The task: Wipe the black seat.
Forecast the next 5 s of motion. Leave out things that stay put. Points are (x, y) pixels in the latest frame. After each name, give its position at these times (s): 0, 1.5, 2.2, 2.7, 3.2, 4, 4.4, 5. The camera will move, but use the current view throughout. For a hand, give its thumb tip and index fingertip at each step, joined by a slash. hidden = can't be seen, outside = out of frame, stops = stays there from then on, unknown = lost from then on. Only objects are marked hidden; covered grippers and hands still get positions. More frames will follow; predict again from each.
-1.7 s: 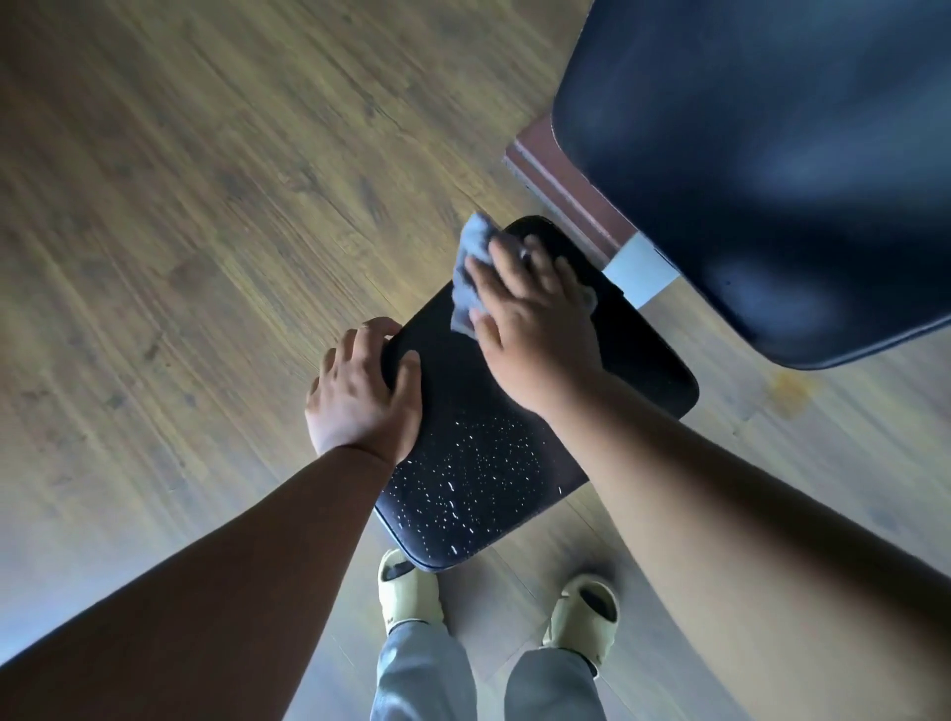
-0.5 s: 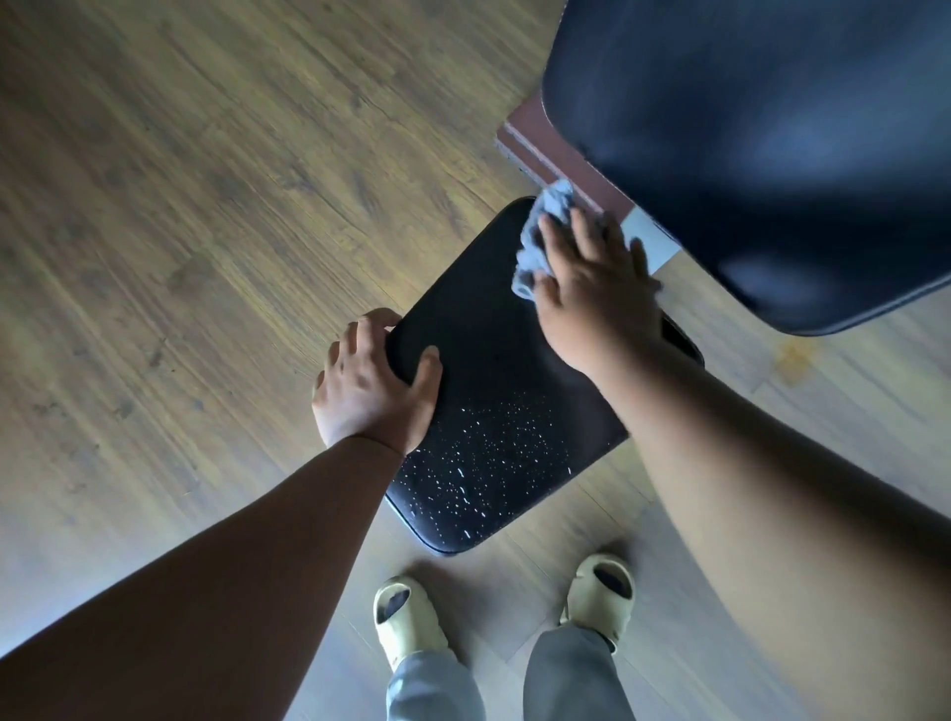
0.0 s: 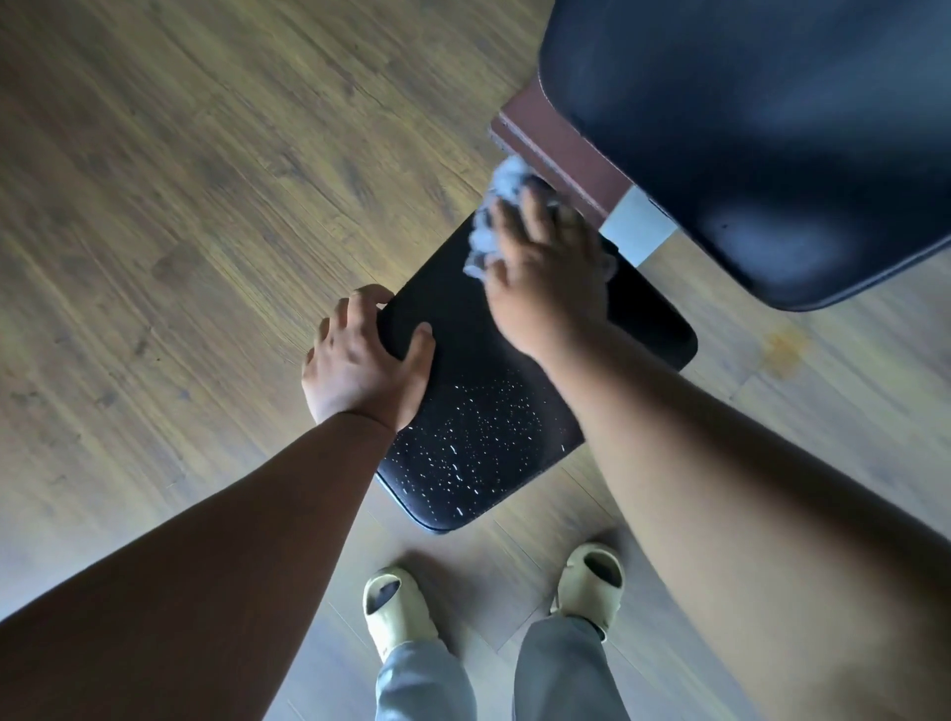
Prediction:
gray cleaning rag: (513, 220) (635, 362) (573, 374) (515, 350) (434, 258) (502, 396) (497, 324) (399, 426)
left hand: (421, 327)/(389, 304) (420, 323)/(388, 299) (421, 324)/(389, 301) (402, 334)/(389, 301) (399, 329)/(388, 299) (583, 435)/(506, 348) (561, 330)/(503, 236) (444, 436)/(367, 380)
right hand: (493, 269)/(497, 219) (584, 383)/(634, 337) (579, 412)/(560, 357) (529, 403)/(506, 352) (418, 299)/(410, 255) (578, 271)/(539, 244) (584, 264)/(549, 240) (580, 265)/(550, 242)

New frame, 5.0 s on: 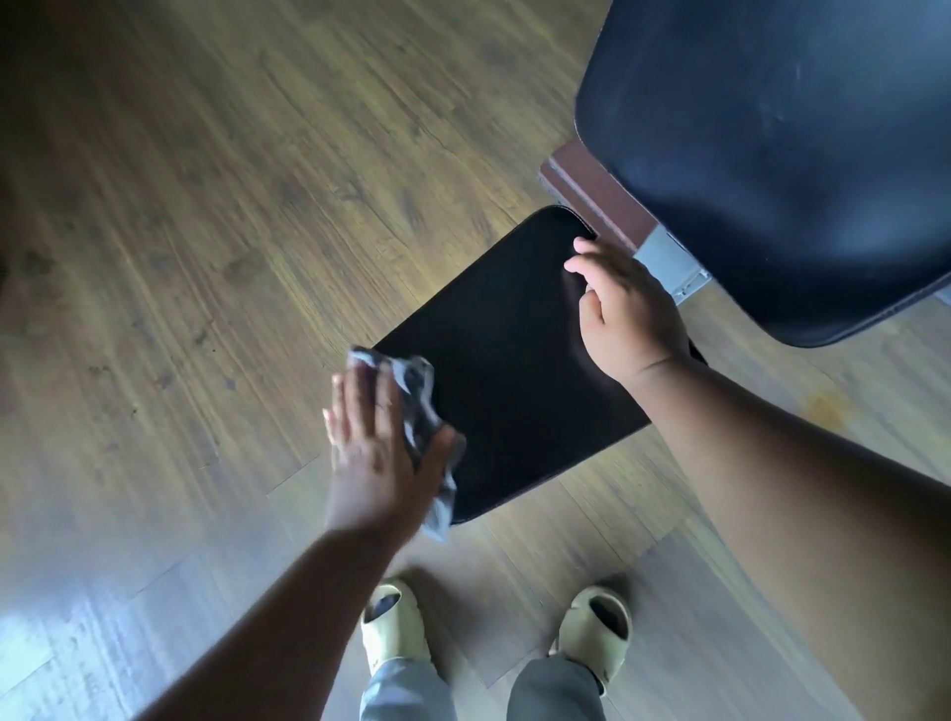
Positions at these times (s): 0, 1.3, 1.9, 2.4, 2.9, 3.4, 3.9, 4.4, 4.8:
gray cleaning rag: (413, 416) (504, 310) (551, 259) (434, 360) (438, 360) (422, 464) (425, 430) (538, 367) (501, 324)
left hand: (453, 429)/(390, 371) (538, 301)/(482, 270) (573, 233)/(534, 234) (470, 316)/(428, 317) (455, 330)/(408, 330) (441, 444)/(399, 437) (467, 425)/(376, 369) (591, 376)/(555, 279) (398, 325)/(409, 323)
right hand: (598, 287)/(574, 266) (600, 288)/(574, 267) (608, 283)/(593, 256) (604, 286)/(588, 257) (608, 285)/(589, 257) (606, 286)/(588, 261) (604, 290)/(588, 267) (649, 280)/(635, 250) (476, 344)/(509, 289)

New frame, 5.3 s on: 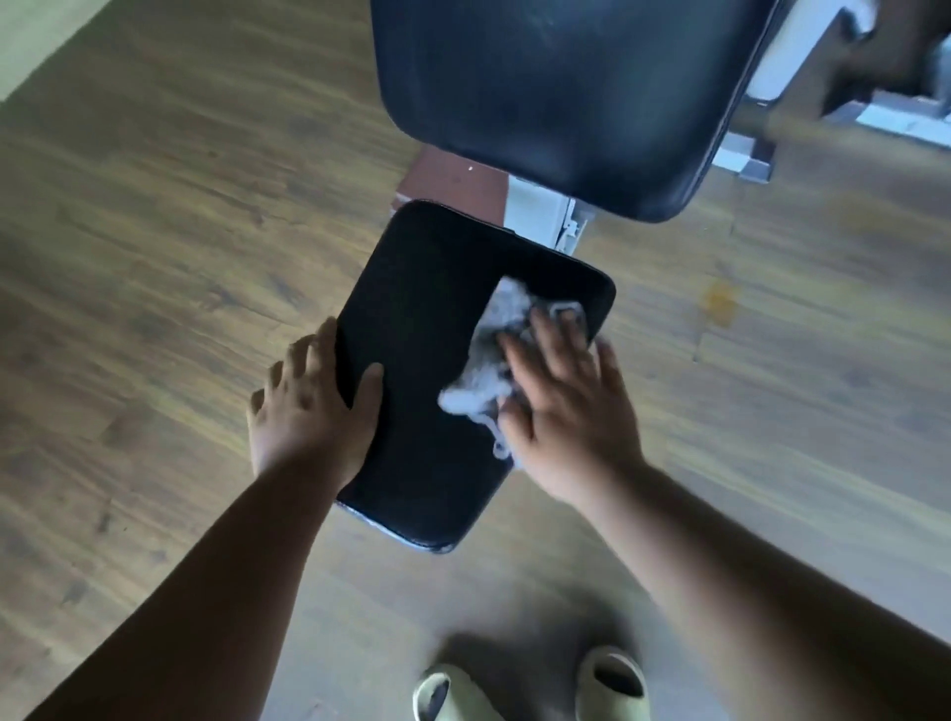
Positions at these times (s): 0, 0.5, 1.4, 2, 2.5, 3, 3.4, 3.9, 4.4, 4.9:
gray cleaning rag: (502, 357) (470, 259) (538, 388) (454, 510) (557, 336) (475, 333) (456, 287) (391, 337) (419, 437) (402, 286)
left hand: (370, 362)/(334, 320) (378, 362)/(340, 314) (377, 362)/(343, 320) (373, 365)/(343, 323) (366, 361)/(338, 321) (372, 371)/(343, 328) (322, 414)/(335, 379) (335, 444)/(293, 395) (334, 455)/(296, 402) (476, 306)/(413, 242)
right hand: (502, 385)/(511, 331) (466, 255)/(495, 216) (544, 380)/(519, 362) (446, 486)/(440, 469) (553, 308)/(532, 295) (436, 312)/(404, 279) (414, 269)/(391, 230) (355, 323)/(345, 287) (372, 374)/(310, 334) (495, 280)/(470, 239)

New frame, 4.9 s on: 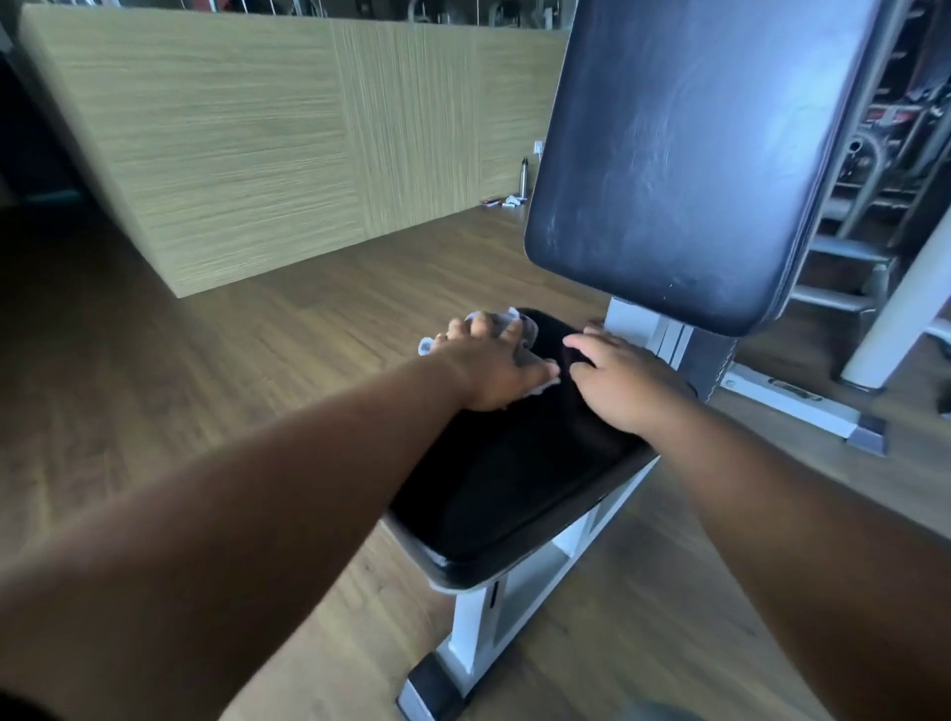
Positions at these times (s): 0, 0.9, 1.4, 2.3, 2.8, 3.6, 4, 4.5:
gray cleaning rag: (498, 342) (402, 428) (534, 474) (590, 446) (511, 470) (539, 382) (537, 356) (524, 359)
left hand: (558, 368)/(516, 320) (429, 493)/(412, 407) (532, 576)/(545, 465) (588, 442)/(560, 358) (452, 391)/(451, 365) (444, 392)/(445, 359) (448, 392)/(443, 356) (450, 398)/(440, 357)
right hand: (580, 354)/(565, 326) (589, 355)/(577, 352) (588, 358)/(577, 358) (586, 341)/(570, 337) (515, 475)/(505, 438) (521, 352)/(506, 328) (524, 335)/(513, 311) (503, 340)/(496, 314)

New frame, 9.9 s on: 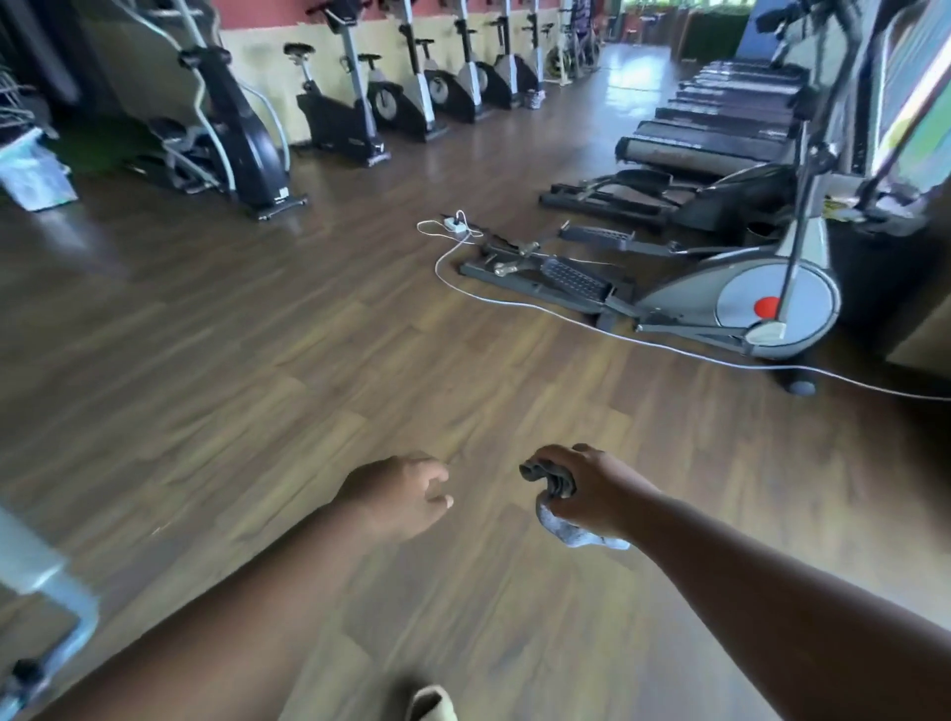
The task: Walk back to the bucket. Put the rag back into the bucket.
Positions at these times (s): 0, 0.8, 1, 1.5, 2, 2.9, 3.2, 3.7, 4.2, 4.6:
gray cleaning rag: (568, 505) (361, 270) (305, 244) (202, 205) (124, 175) outside outside outside outside outside
left hand: (450, 481)/(446, 461) (274, 269)/(270, 269) (232, 256)/(227, 258) (141, 208)/(141, 210) (73, 180)/(69, 185) outside outside outside outside outside
right hand: (540, 489)/(521, 453) (343, 261)/(330, 258) (289, 236)/(280, 236) (191, 201)/(181, 199) (112, 172)/(98, 173) outside outside outside outside outside

